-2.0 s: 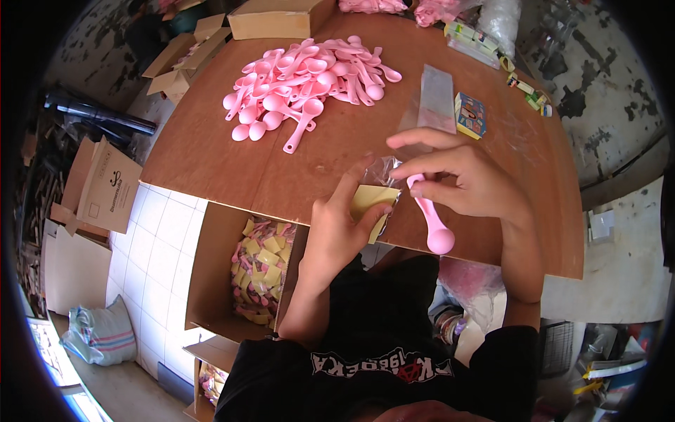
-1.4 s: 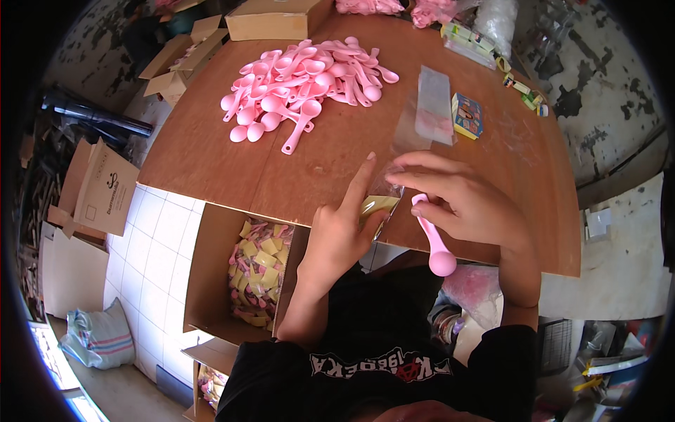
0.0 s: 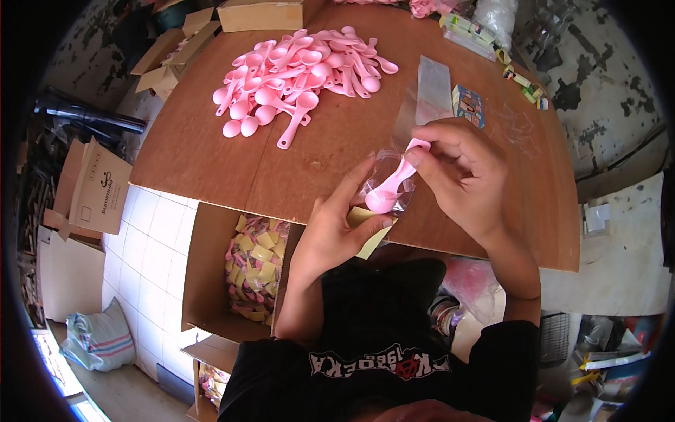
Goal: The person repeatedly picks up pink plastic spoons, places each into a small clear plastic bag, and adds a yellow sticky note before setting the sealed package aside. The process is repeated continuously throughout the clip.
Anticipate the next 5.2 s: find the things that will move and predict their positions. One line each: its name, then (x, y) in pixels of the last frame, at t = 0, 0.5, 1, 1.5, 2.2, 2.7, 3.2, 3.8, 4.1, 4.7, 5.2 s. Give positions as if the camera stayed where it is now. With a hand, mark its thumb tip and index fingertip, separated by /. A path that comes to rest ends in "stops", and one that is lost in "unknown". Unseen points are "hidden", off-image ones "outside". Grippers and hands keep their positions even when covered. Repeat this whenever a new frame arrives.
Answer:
pink plastic spoon: (397, 178) (411, 173) (460, 159) (415, 211) (401, 215) (391, 218) (409, 189) (387, 170) (386, 172) (395, 179) (397, 186)
clear plastic bag with yellow card: (379, 209) (387, 204) (433, 172) (424, 217) (417, 232) (407, 214) (419, 196) (396, 171) (394, 182) (403, 198) (406, 213)
left hand: (390, 221)/(372, 157) (396, 224)/(379, 160) (404, 222)/(360, 142) (409, 175)/(415, 155) (401, 217)/(417, 206) (382, 185)/(389, 168) (399, 162)/(404, 151) (410, 192)/(399, 150) (402, 191)/(394, 152) (384, 166)/(392, 152) (381, 176)/(394, 158)
right hand: (418, 151)/(422, 129) (430, 150)/(440, 130) (481, 148)/(486, 137) (453, 166)/(451, 153) (444, 203)/(447, 198) (563, 126)/(555, 114) (457, 183)/(450, 152) (432, 153)/(429, 127) (415, 168)/(409, 157) (425, 169)/(419, 153) (432, 185)/(424, 175)

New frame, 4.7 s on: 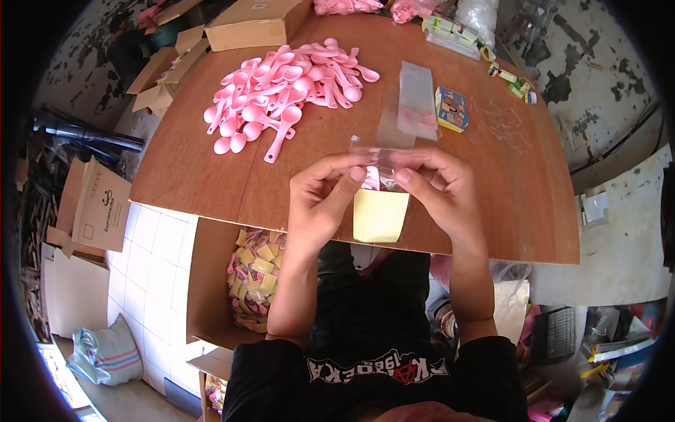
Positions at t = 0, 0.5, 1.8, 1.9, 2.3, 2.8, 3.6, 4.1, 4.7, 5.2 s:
clear plastic bag with yellow card: (381, 203) (384, 217) (277, 279) hidden hidden hidden hidden hidden hidden hidden
clear plastic bag: (392, 124) (392, 124) (392, 124) (392, 124) (392, 124) (394, 123) (393, 119) (392, 122) (413, 145) (381, 167)
left hand: (359, 173)/(367, 159) (357, 183)/(369, 164) (273, 281)/(266, 252) (287, 286)/(284, 258) (383, 275)/(399, 253) (372, 193)/(379, 156) (378, 187)/(383, 155) (377, 185)/(382, 155) (373, 163)/(376, 136) (367, 146)/(363, 128)
right hand: (400, 173)/(393, 158) (409, 187)/(400, 179) (398, 152)/(401, 147) (395, 151)/(399, 148) (396, 146)/(400, 144) (399, 140)/(400, 139) (400, 139)/(401, 137) (399, 142)/(398, 141) (412, 168)/(413, 166) (456, 123)/(459, 116)

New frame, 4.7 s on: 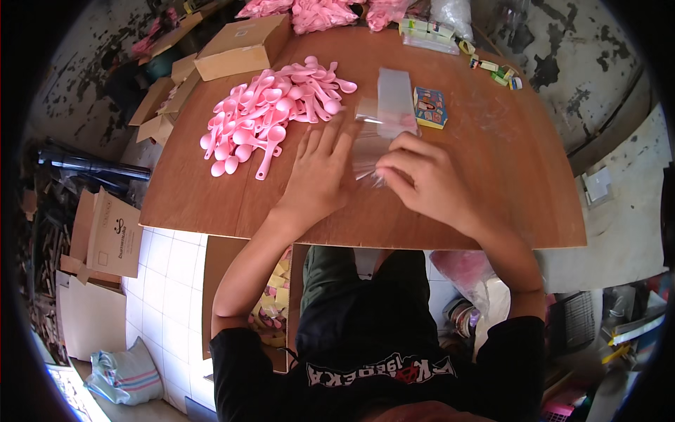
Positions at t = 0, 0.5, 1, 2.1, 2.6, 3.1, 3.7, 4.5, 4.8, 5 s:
pink plastic spoon: (270, 151) (270, 151) (270, 151) (270, 151) (270, 151) (270, 151) (288, 137) (340, 148) (349, 160) (382, 116)
clear plastic bag: (374, 146) (350, 171) (332, 176) (365, 198) (347, 215) (292, 205) (282, 204) (326, 188) (342, 186) (346, 131)
yellow-backed printed card: (429, 107) (429, 107) (429, 106) (371, 196) (360, 224) (304, 218) (296, 217) (334, 203) (348, 202) (356, 142)
left hand: (354, 169)/(354, 144) (340, 153)/(336, 137) (327, 144)/(336, 146) (377, 195)/(381, 194) (373, 206)/(370, 177) (311, 209)/(298, 190) (303, 202)/(296, 192) (347, 196)/(330, 166) (365, 202)/(344, 160) (359, 189)/(323, 135)
right hand: (386, 168)/(387, 167) (436, 120)/(438, 112) (442, 124)/(441, 116) (399, 183)/(392, 171) (388, 216)/(375, 202) (307, 165)/(289, 155) (295, 141)/(293, 138) (346, 140)/(347, 106) (351, 147)/(346, 140) (394, 110)/(390, 95)

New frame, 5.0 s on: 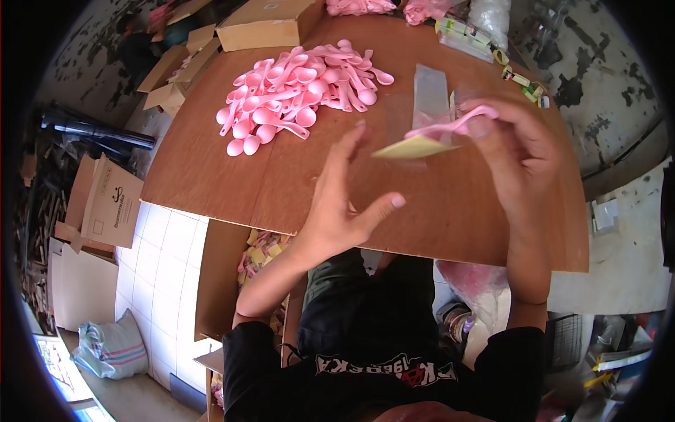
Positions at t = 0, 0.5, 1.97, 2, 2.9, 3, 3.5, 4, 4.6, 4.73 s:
pink plastic spoon: (448, 127) hidden hidden hidden (382, 171) (382, 173) hidden hidden hidden hidden
clear plastic bag: (422, 139) (409, 207) (399, 189) (401, 187) (402, 173) (400, 176) (398, 198) (398, 216) stops
yellow-backed printed card: (415, 148) (402, 228) (393, 208) (394, 207) (403, 198) (401, 202) (396, 213) (398, 219) stops
left hand: (398, 194)/(366, 130) (401, 172)/(406, 153) (370, 174)/(369, 154) (377, 171)/(378, 155) (393, 175)/(395, 156) (391, 179)/(394, 162) (384, 180)/(390, 168) (375, 184)/(386, 170) (365, 189)/(380, 180) (382, 211)/(386, 182)
right hand: (462, 122)/(459, 106) (423, 160)/(421, 143) (523, 130)/(518, 120) (524, 132)/(524, 121) (429, 170)/(424, 152) (427, 173)/(420, 160) (420, 185)/(415, 172) (426, 185)/(419, 176) (425, 200)/(414, 197) (419, 207)/(415, 192)

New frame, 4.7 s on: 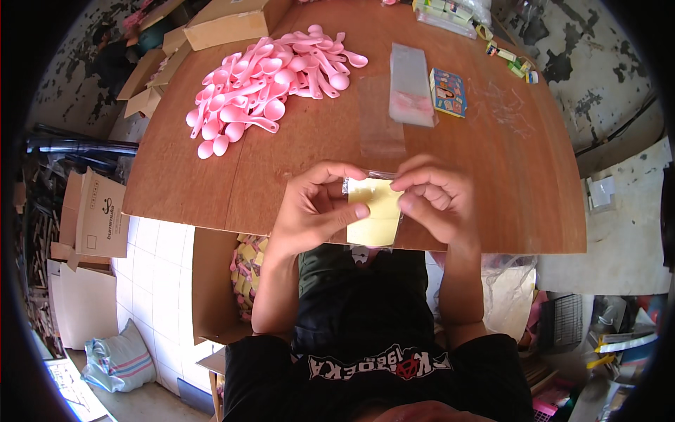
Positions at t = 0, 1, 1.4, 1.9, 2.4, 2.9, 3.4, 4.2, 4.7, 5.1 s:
clear plastic bag: (381, 120) (380, 120) (371, 210) (368, 199) (367, 195) (355, 211) (366, 200) (385, 213) (377, 206) (331, 188)
yellow-backed printed card: (449, 93) (449, 93) (449, 93) (449, 93) (436, 110) (389, 154) (371, 194) (365, 246) (371, 215) (328, 205)
left hand: (362, 205)/(364, 173) (368, 289)/(384, 261) (361, 208)/(367, 193) (357, 179)/(352, 160) (359, 170)/(347, 141) (365, 177)/(356, 145) (377, 179)/(376, 154) (394, 194)/(399, 171) (383, 198)/(379, 157) (335, 185)/(321, 154)
right hand: (401, 199)/(395, 183) (389, 148)/(391, 145) (410, 159)/(410, 154) (454, 116)/(455, 105) (484, 104)/(478, 94) (427, 139)/(425, 130) (400, 189)/(391, 176) (398, 209)/(391, 195) (397, 188)/(382, 178) (341, 112)/(336, 95)

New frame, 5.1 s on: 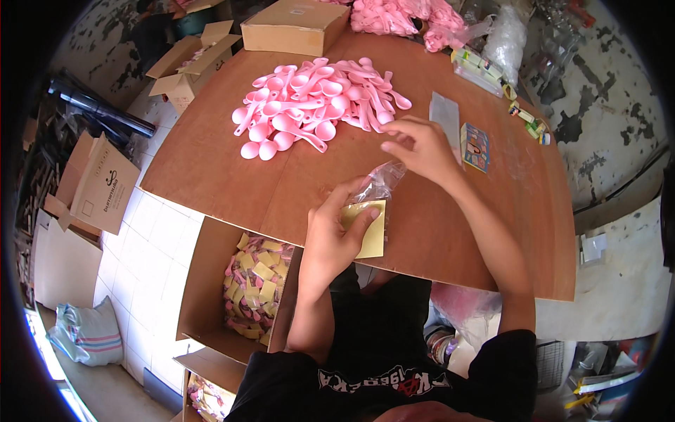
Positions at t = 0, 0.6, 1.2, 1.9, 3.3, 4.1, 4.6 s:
clear plastic bag: (368, 213) (358, 222) (393, 235) (409, 230) (444, 219) (437, 225) (425, 234)
yellow-backed printed card: (365, 228) (356, 226) (393, 241) (402, 245) (435, 232) (424, 249) (412, 251)
pink plastic spoon: hidden (414, 102) (438, 243) (460, 199) (461, 200) (426, 227) hidden
left hand: (375, 211)/(367, 181) (366, 205)/(338, 161) (406, 220)/(387, 171) (411, 224)/(412, 216) (422, 239)/(404, 189) (439, 203)/(445, 171) (428, 204)/(435, 194)
right hand: (385, 147)/(383, 130) (445, 93)/(441, 85) (438, 226)/(431, 218) (488, 176)/(480, 167) (492, 185)/(491, 172) (469, 193)/(460, 178) (455, 199)/(453, 185)

